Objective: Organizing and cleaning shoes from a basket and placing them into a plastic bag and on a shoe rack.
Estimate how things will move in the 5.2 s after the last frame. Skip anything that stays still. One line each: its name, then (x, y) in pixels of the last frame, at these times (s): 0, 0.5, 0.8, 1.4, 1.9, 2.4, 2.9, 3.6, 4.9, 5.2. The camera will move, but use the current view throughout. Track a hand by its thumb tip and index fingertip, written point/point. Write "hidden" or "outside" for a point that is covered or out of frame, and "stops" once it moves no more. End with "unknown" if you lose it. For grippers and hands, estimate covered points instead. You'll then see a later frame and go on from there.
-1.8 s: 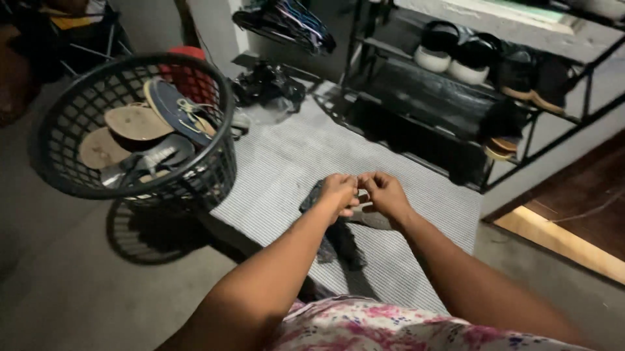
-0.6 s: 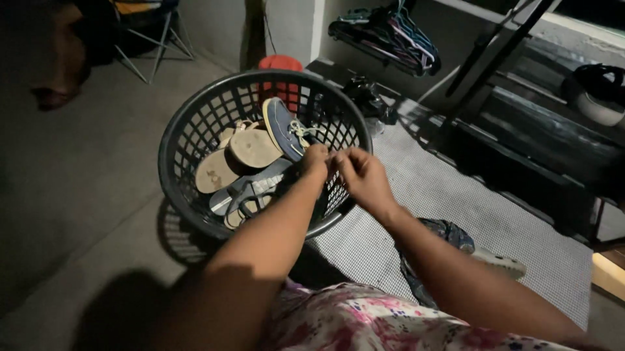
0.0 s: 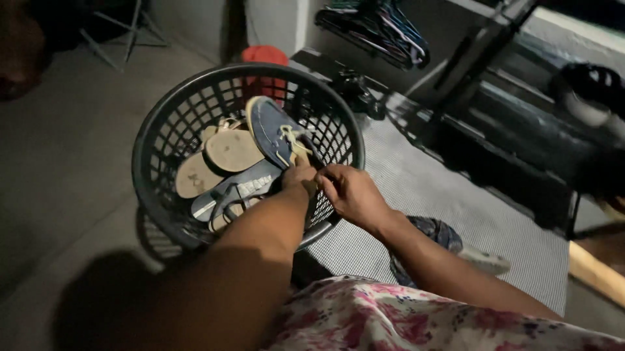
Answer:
blue boat shoe: (280, 137) (272, 156) (272, 162) (257, 137) (274, 115) (366, 90) (366, 214) (352, 244) stops
pair of beige strappy sandals: (220, 158) (220, 158) (220, 158) (220, 158) (220, 158) (220, 158) (220, 158) (220, 158) (261, 177) (284, 183)
left hand: (316, 176)/(309, 167) (306, 186)/(305, 173) (299, 199)/(303, 183) (304, 165)/(307, 149) (317, 154)/(322, 135) (389, 149)/(397, 128) (371, 163)/(371, 153) (295, 153)/(295, 144) (255, 151)/(246, 149) (228, 159)/(230, 163)
right hand: (323, 178)/(322, 174) (300, 190)/(302, 173) (311, 212)/(303, 171) (299, 189)/(309, 154) (317, 168)/(319, 131) (383, 160)/(399, 124) (366, 244)/(383, 237) (404, 155)/(393, 167) (267, 177)/(288, 155) (276, 179)/(297, 154)

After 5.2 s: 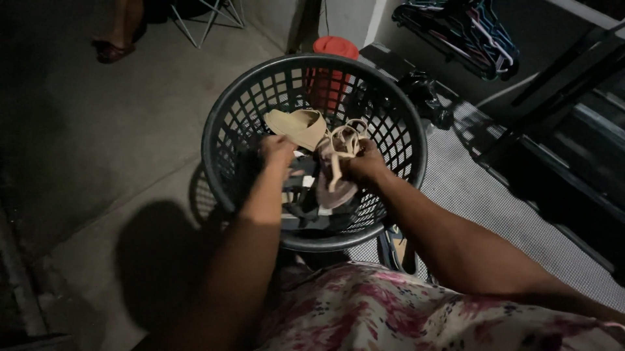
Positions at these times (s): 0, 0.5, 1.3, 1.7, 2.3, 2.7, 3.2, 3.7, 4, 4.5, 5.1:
blue boat shoe: (396, 250) (396, 250) (396, 250) (396, 250) (396, 250) (396, 250) (396, 250) (396, 250) (398, 210) (388, 200) (389, 194)
pair of beige strappy sandals: (340, 168) (356, 150) (364, 144) (387, 133) (467, 172) (452, 186) (471, 186) (454, 202) (473, 189) stops
dark patterned cloth: (461, 270) (461, 270) (461, 270) (461, 270) (461, 270) (461, 270) (461, 270) (461, 270) (461, 270) (470, 275) (489, 261)
dark gray flip-flop: (301, 175) (302, 171) (317, 202) (323, 178) stops
left hand: (287, 138)/(288, 142) (282, 167)/(275, 170) (332, 166)/(327, 177) (339, 127)/(334, 138) (432, 169)/(422, 174) (441, 157)/(425, 159) (445, 212)/(435, 183) (410, 275)/(416, 263) (382, 282)/(377, 270) (375, 241)/(373, 236) (393, 211)/(385, 212)
right hand: (333, 162)/(354, 143) (367, 144)/(358, 146) (375, 147)/(369, 135) (399, 121)/(383, 119) (462, 172)/(459, 159) (442, 191)/(445, 174) (455, 204)/(456, 196) (434, 247)/(433, 244) (430, 265)/(435, 265) (465, 266)/(469, 261) (521, 249)/(500, 255)

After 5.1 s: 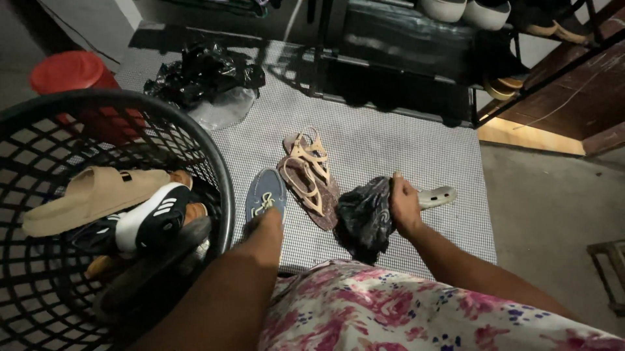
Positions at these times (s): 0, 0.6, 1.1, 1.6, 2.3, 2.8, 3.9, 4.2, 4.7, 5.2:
blue boat shoe: (265, 203) (267, 193) (263, 191) (272, 192) (284, 188) (318, 108) (299, 171) (306, 175) (330, 177) (344, 157)
dark patterned cloth: (368, 216) (367, 206) (367, 212) (380, 201) (365, 202) (349, 147) (358, 136) (364, 177) (389, 169) (381, 164)
left hand: (291, 200)/(288, 204) (265, 190)/(274, 184) (271, 177)/(282, 180) (272, 179)/(283, 181) (288, 161)/(294, 160) (327, 104)/(342, 101) (345, 163)/(337, 162) (343, 167)/(337, 169) (346, 145)/(349, 157) (339, 123)/(365, 123)
right hand: (396, 174)/(387, 186) (396, 182)/(384, 186) (390, 188)/(383, 194) (406, 182)/(383, 183) (382, 174)/(369, 181) (356, 115)/(362, 103) (355, 156)/(348, 116) (381, 148)/(380, 116) (389, 138)/(395, 116) (388, 146)/(393, 122)

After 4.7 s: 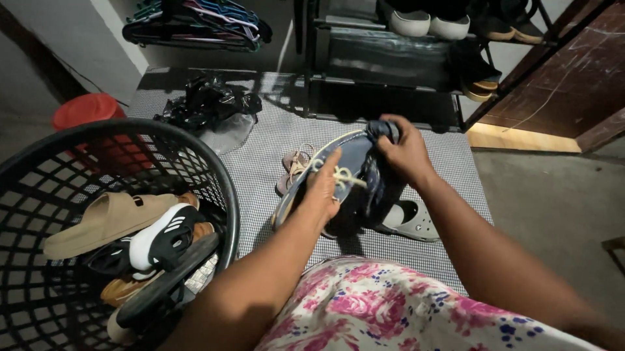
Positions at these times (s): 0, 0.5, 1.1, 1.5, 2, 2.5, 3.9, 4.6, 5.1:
blue boat shoe: (327, 175) (339, 159) (346, 130) (340, 109) (356, 114) (343, 132) (338, 95) (376, 116) (355, 120)
dark patterned cloth: (381, 166) (373, 162) (380, 144) (363, 189) (360, 191) (367, 151) (391, 157) (390, 177) (414, 140)
left hand: (340, 150)/(344, 161) (331, 131)/(356, 129) (355, 110)/(355, 114) (329, 102)/(344, 106) (373, 138)/(358, 138) (349, 124)/(346, 133) (383, 118)/(370, 126) (404, 99)/(402, 101) (392, 98)/(398, 94)
right hand: (378, 139)/(381, 119) (378, 146)/(380, 125) (383, 126)/(384, 106) (348, 166)/(364, 136) (368, 162)/(369, 139) (365, 163)/(363, 130) (391, 140)/(398, 114) (427, 122)/(426, 115) (418, 102)/(427, 81)

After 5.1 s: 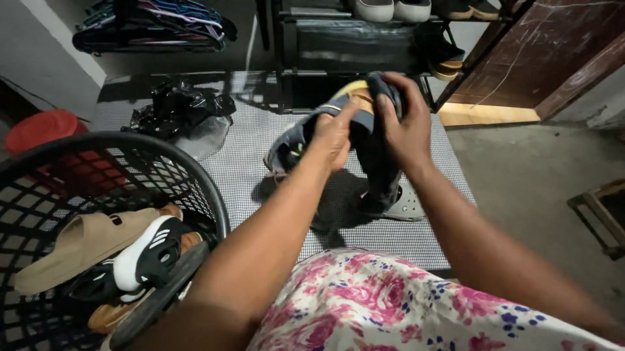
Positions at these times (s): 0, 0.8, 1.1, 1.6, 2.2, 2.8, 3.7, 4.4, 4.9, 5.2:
blue boat shoe: (322, 122) (335, 105) (329, 111) (313, 131) (314, 138) (322, 138) (319, 154) (324, 142) (329, 147) (323, 156)
dark patterned cloth: (381, 137) (367, 148) (361, 155) (376, 156) (381, 152) (396, 149) (382, 119) (383, 136) (383, 184) (389, 130)
left hand: (355, 96)/(361, 92) (333, 86)/(333, 87) (350, 109)/(341, 120) (327, 116)/(338, 131) (345, 126)/(341, 133) (352, 119)/(361, 126) (350, 123)/(360, 134) (313, 119)/(333, 116) (317, 125)/(337, 124) (350, 134)/(353, 143)
right hand: (380, 98)/(386, 77) (373, 133)/(381, 117) (359, 126)/(364, 108) (364, 134)/(362, 117) (370, 130)/(367, 110) (377, 118)/(385, 101) (383, 120)/(393, 93) (410, 140)/(396, 135) (410, 157)/(394, 154) (387, 108)/(362, 122)

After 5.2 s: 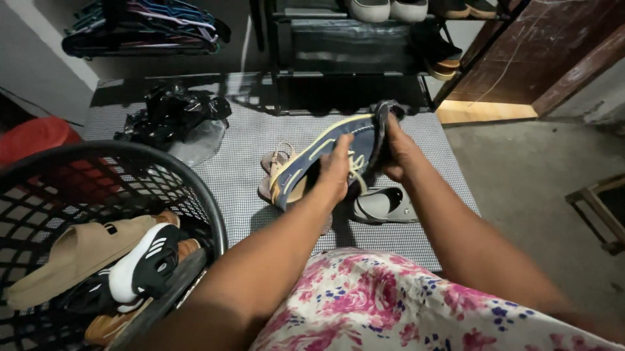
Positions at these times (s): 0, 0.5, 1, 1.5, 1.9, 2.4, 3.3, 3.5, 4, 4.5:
blue boat shoe: (322, 158) (321, 158) (336, 157) (352, 131) (342, 115) (363, 139) (345, 164) (342, 161) (334, 161) (332, 177)
dark patterned cloth: (388, 132) (385, 148) (397, 137) (405, 120) (376, 125) (385, 86) (376, 152) (379, 159) (365, 158) (370, 170)
left hand: (348, 136)/(352, 145) (348, 136)/(354, 143) (390, 183)/(367, 158) (376, 160)/(357, 146) (349, 97)/(347, 104) (361, 105)/(368, 110) (356, 121)/(347, 133) (349, 135)/(341, 139) (345, 145)/(332, 139) (350, 141)/(353, 146)
right hand: (386, 110)/(360, 123) (398, 132)/(374, 128) (400, 126)/(381, 138) (418, 104)/(413, 108) (374, 152)/(376, 158) (373, 99)/(378, 111) (377, 163)/(380, 173) (384, 178)/(380, 172) (370, 163)/(371, 172) (352, 205)/(363, 185)

